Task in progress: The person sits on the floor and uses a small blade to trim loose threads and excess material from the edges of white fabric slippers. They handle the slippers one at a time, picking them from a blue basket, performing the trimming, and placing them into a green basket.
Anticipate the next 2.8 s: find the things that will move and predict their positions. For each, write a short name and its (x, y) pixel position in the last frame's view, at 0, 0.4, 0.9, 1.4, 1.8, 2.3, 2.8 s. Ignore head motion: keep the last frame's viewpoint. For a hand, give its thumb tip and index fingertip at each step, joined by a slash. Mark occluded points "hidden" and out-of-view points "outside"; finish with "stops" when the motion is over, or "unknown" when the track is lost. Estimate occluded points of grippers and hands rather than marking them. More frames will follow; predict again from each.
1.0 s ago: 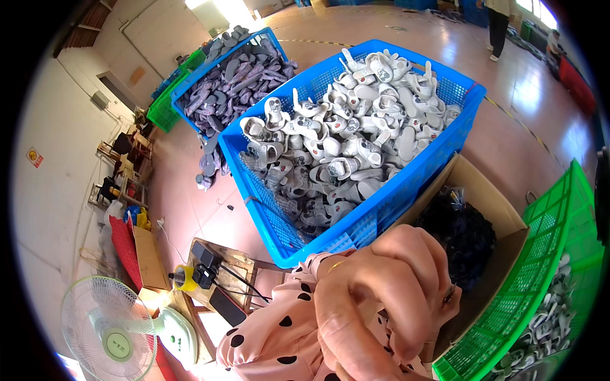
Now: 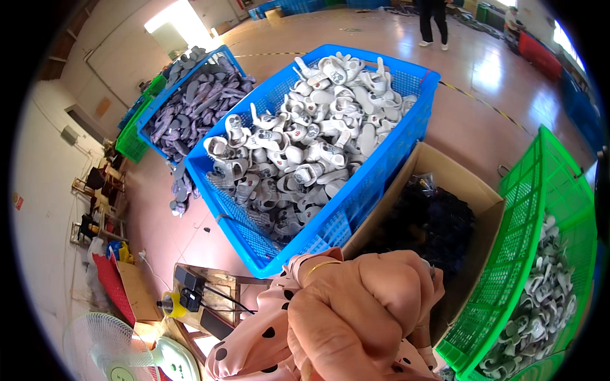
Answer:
white fabric slipper: hidden (427, 269) (403, 278) stops
left hand: (325, 312)/(340, 343) (294, 350)/(365, 359) (360, 146)/(347, 138) (359, 147)/(358, 145) (357, 149)/(356, 149) (359, 149)/(347, 144) (329, 143)/(325, 140)

